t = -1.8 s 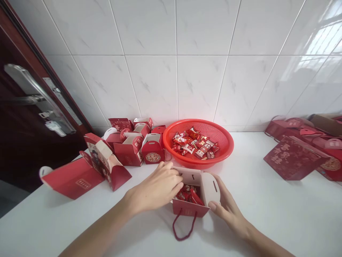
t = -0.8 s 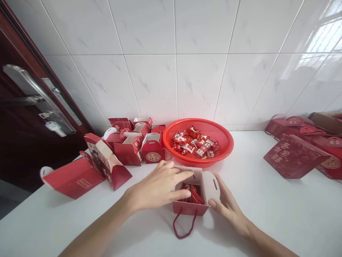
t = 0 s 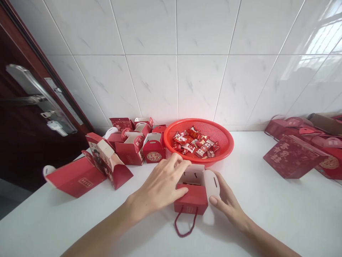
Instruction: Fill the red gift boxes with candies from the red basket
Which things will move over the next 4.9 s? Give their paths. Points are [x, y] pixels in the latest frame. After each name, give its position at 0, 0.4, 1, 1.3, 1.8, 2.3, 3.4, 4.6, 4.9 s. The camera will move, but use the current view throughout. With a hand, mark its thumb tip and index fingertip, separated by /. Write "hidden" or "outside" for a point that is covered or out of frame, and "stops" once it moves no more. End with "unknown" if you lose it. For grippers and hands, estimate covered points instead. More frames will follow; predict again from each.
left hand: [182, 183]/[188, 171] [192, 188]/[187, 186] [187, 177]/[189, 164] [189, 181]/[192, 170] [196, 189]/[193, 177] [195, 185]/[184, 176] [195, 189]/[192, 174] [190, 188]/[194, 173] [189, 188]/[194, 170]
right hand: [210, 194]/[204, 171] [208, 194]/[203, 170] [197, 189]/[199, 164] [197, 191]/[196, 167] [201, 188]/[197, 167] [203, 187]/[200, 168] [202, 187]/[193, 173] stops

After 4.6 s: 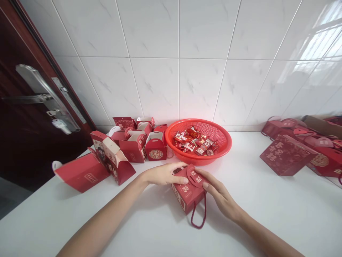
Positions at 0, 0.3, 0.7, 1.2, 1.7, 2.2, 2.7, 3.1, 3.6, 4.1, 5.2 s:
red gift box with cord handles: [190, 190] [190, 190] [191, 191] [191, 192] [190, 194] [188, 192] [188, 192] [189, 191] [185, 187] [194, 195] [277, 161]
left hand: [190, 183]/[194, 169] [190, 183]/[194, 167] [194, 183]/[195, 169] [192, 184]/[174, 178] [183, 155]/[174, 165] [187, 187]/[192, 170] [185, 184]/[186, 177] [191, 174]/[193, 167] [188, 166]/[192, 149] [196, 172]/[201, 153] [195, 178]/[198, 177]
right hand: [203, 181]/[194, 170] [203, 180]/[194, 170] [204, 180]/[194, 169] [200, 187]/[197, 171] [205, 181]/[203, 170] [205, 192]/[201, 175] [227, 188]/[207, 164] [207, 173]/[196, 161] [184, 158]/[182, 148] [208, 146]/[208, 140] [275, 135]/[275, 136]

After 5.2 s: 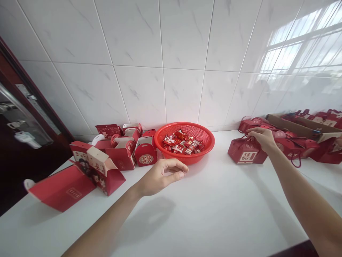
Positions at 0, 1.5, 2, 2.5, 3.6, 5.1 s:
red gift box with cord handles: [246, 151] [258, 148] stops
gift box with cartoon couple print: [106, 171] [106, 171] [103, 177] [126, 180] [178, 175] [174, 174]
left hand: [186, 174]/[188, 173] [119, 140]/[125, 137] [104, 157]/[104, 155] [117, 158]/[122, 155] [169, 162]/[177, 158] [170, 157]/[171, 160]

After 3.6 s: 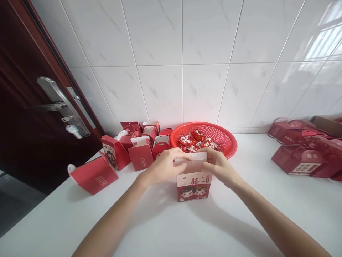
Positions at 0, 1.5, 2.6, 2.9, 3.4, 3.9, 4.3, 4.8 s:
gift box with cartoon couple print: [193, 180] [189, 177] [186, 175] stops
handful of red and white wrapped candies: hidden hidden [204, 140] [204, 140] [204, 140] [206, 139] [209, 140] [209, 127]
left hand: [184, 164]/[193, 161] [185, 159]/[186, 162] [195, 152]/[198, 148] [198, 143]/[198, 144] [203, 136]/[196, 137] [206, 139]/[204, 138] [211, 141]/[208, 140] [211, 130]/[208, 125]
right hand: [201, 165]/[195, 156] [196, 190]/[197, 186] [195, 191]/[195, 186] [195, 191]/[195, 187] [195, 190]/[195, 186] [195, 192]/[192, 182] [195, 192]/[193, 184] [220, 142]/[222, 137]

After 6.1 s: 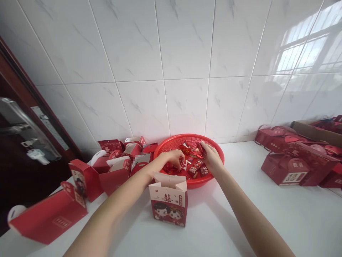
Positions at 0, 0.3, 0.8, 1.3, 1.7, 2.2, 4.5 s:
left hand: [180, 169]/[182, 163] [181, 166]/[185, 163] [189, 159]/[187, 157] [189, 149]/[189, 149] [191, 146]/[192, 145] [190, 143]/[187, 144] unknown
right hand: [199, 140]/[197, 144] [199, 141]/[197, 143] [199, 141]/[198, 143] [198, 141]/[198, 143] [197, 142]/[196, 145] [199, 140]/[199, 142] [204, 140]/[204, 144]

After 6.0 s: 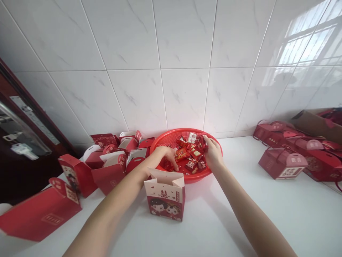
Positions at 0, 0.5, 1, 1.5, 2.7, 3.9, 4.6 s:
handful of red and white wrapped candies: [197, 141] [197, 142] [197, 142] [196, 142] [196, 142] [187, 146] [186, 148]
right hand: [203, 134]/[202, 137] [202, 134]/[202, 138] [202, 134]/[202, 137] [202, 134]/[202, 138] [202, 135]/[201, 138] [193, 138]/[194, 141] [191, 139]/[191, 142]

